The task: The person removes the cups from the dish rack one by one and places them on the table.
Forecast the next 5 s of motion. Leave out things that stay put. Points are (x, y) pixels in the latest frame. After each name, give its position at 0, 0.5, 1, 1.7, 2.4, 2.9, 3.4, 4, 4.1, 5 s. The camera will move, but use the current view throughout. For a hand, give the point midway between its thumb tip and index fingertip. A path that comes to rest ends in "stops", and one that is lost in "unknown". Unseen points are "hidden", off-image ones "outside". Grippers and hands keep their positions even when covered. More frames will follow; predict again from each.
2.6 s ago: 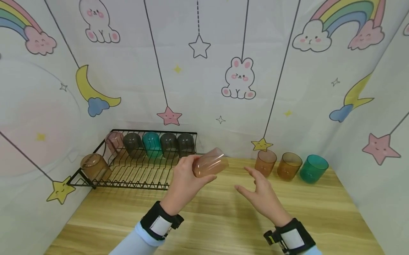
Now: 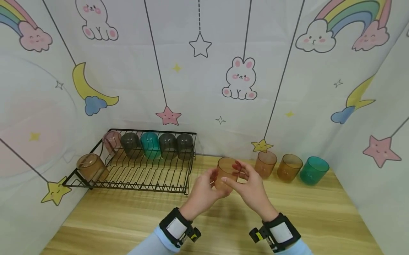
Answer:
translucent pink cup: (227, 174) (233, 164) (238, 161) (241, 162) stops
left hand: (221, 177) (214, 174) (217, 178) (216, 180) (194, 172) (157, 162) (122, 158) (108, 161) stops
right hand: (226, 168) (232, 160) (236, 157) (238, 157) (241, 163) (244, 172) (241, 177) (236, 180) stops

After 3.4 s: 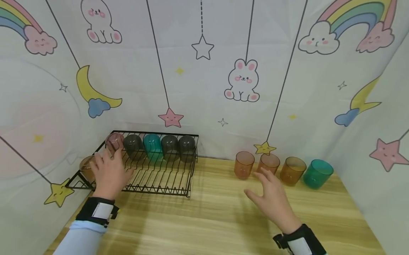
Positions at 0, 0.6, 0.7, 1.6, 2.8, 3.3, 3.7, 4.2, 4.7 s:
translucent amber cup: (91, 168) hidden hidden (97, 168) (172, 152) (208, 168) (218, 174) (218, 169) (221, 168)
left hand: (124, 160) (111, 163) (110, 164) (110, 164) (171, 155) (202, 170) (211, 176) (215, 172) (218, 173)
right hand: (244, 180) (238, 182) stops

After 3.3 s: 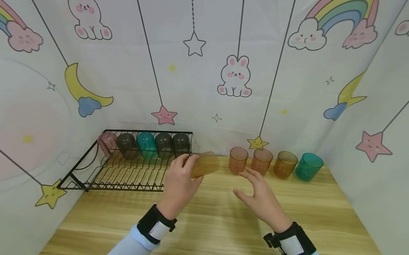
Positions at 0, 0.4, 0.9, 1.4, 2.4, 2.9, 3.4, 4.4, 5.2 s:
translucent amber cup: (203, 164) (212, 170) (213, 165) (216, 164) (215, 166) (214, 159) stops
left hand: (197, 167) (206, 172) (209, 168) (213, 169) (213, 170) (202, 167) (200, 167) (202, 169) (177, 143)
right hand: (232, 180) (234, 178) (231, 168) (222, 160) (216, 161) (212, 155) (212, 153) (213, 153) (219, 154)

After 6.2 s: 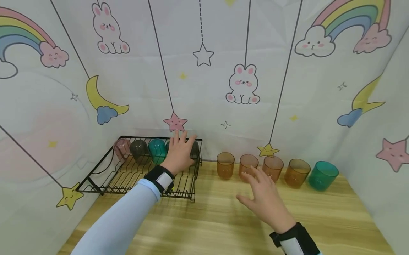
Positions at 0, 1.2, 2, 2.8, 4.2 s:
dark smoky gray cup: (192, 150) (191, 151) (189, 160) (190, 148) (224, 172)
left hand: (193, 148) (193, 150) (188, 153) (184, 147) (219, 174)

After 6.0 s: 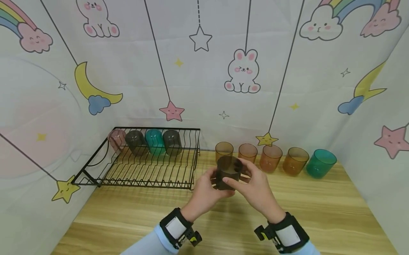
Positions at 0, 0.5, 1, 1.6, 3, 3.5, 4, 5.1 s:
dark smoky gray cup: (228, 173) (245, 172) (280, 171) (316, 176) (331, 183) stops
left hand: (225, 178) (215, 169) (207, 164) (204, 165) (189, 152) (174, 135) (176, 135) (176, 139)
right hand: (227, 167) (244, 166) (279, 165) (314, 170) (334, 171) (296, 158) (243, 171) (229, 180)

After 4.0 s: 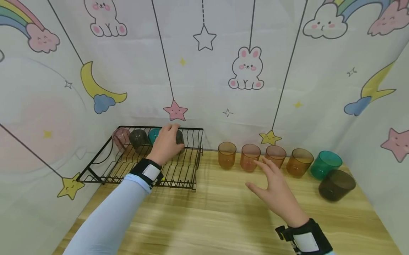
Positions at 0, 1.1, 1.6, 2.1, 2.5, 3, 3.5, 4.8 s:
dark smoky gray cup: (177, 140) (177, 141) (176, 148) (177, 150) (179, 145) (194, 147) (211, 161) (227, 166)
left hand: (179, 134) (179, 139) (177, 143) (176, 144) (181, 142) (192, 146) (205, 161) (223, 168)
right hand: (246, 171) (232, 181) (231, 182) (233, 179) (236, 177) (238, 176) (239, 176) (240, 164)

